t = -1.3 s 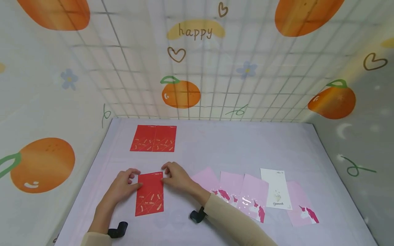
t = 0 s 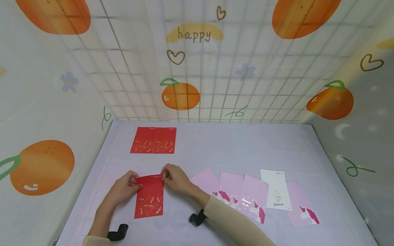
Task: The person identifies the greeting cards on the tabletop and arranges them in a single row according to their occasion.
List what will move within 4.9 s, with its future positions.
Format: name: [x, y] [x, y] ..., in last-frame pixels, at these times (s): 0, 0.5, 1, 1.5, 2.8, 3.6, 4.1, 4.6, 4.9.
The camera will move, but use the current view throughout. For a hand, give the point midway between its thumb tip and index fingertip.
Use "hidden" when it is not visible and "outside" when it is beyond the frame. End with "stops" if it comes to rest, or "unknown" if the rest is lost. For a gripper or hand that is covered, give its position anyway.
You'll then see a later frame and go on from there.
red greeting card with gold pattern: [150, 195] [150, 195] [152, 191] [161, 186] [199, 188] [201, 179] [202, 175] stops
left hand: [140, 184] [141, 181] [144, 175] [152, 171] [189, 174] [188, 176] [188, 181] stops
right hand: [160, 177] [161, 176] [165, 173] [174, 168] [210, 170] [213, 162] [216, 159] stops

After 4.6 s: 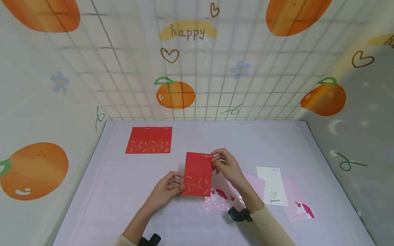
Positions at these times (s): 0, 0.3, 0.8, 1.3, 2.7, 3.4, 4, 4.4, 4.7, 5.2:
red greeting card with gold pattern: [198, 174] [197, 174] [195, 169] [192, 166] [187, 149] [182, 135] [182, 138] stops
left hand: [184, 181] [183, 180] [180, 177] [178, 175] [174, 157] [170, 141] stops
right hand: [211, 157] [210, 156] [208, 164] [204, 170] [198, 152] [192, 139] stops

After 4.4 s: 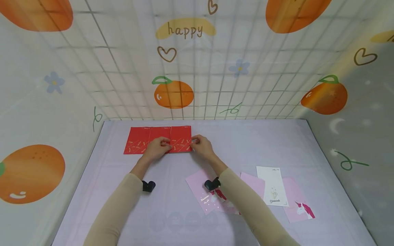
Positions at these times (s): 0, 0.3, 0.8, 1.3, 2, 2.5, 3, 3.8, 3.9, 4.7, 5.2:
left hand: [170, 144] [170, 144] [170, 144] [170, 144] [173, 147] [176, 157] [178, 164] [181, 169] [181, 170] [188, 180] [188, 183]
right hand: [190, 141] [190, 141] [189, 142] [189, 142] [195, 143] [203, 151] [207, 158] [209, 164] [209, 164] [207, 167] [205, 172]

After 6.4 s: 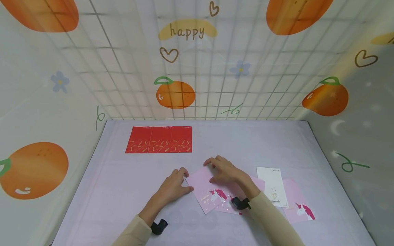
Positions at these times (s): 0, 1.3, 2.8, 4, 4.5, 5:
pink unicorn greeting card: [207, 189] [207, 189] [204, 184] [205, 176] stops
left hand: [189, 183] [190, 183] [190, 174] [192, 177] [192, 181] [192, 180]
right hand: [206, 173] [205, 173] [210, 170] [217, 166] stops

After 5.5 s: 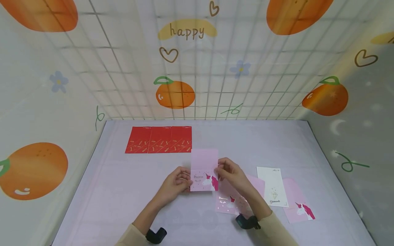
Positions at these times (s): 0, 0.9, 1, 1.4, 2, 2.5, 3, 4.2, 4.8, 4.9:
pink unicorn greeting card: [204, 169] [200, 166] [200, 166] [200, 165] [200, 164] [203, 156] [205, 146] [204, 137] stops
left hand: [191, 177] [187, 174] [187, 174] [187, 174] [187, 171] [190, 164] [192, 153] [193, 142] stops
right hand: [215, 167] [212, 171] [211, 171] [211, 170] [212, 168] [215, 162] [215, 152] [213, 140] stops

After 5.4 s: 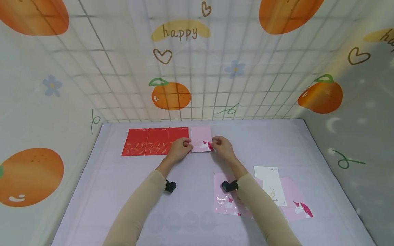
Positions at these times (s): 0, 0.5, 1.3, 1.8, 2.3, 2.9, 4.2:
left hand: [191, 144] [191, 144] [193, 144] [194, 154] [193, 162] [193, 170] [210, 173]
right hand: [210, 141] [210, 142] [215, 142] [222, 149] [227, 158] [226, 165] [236, 170]

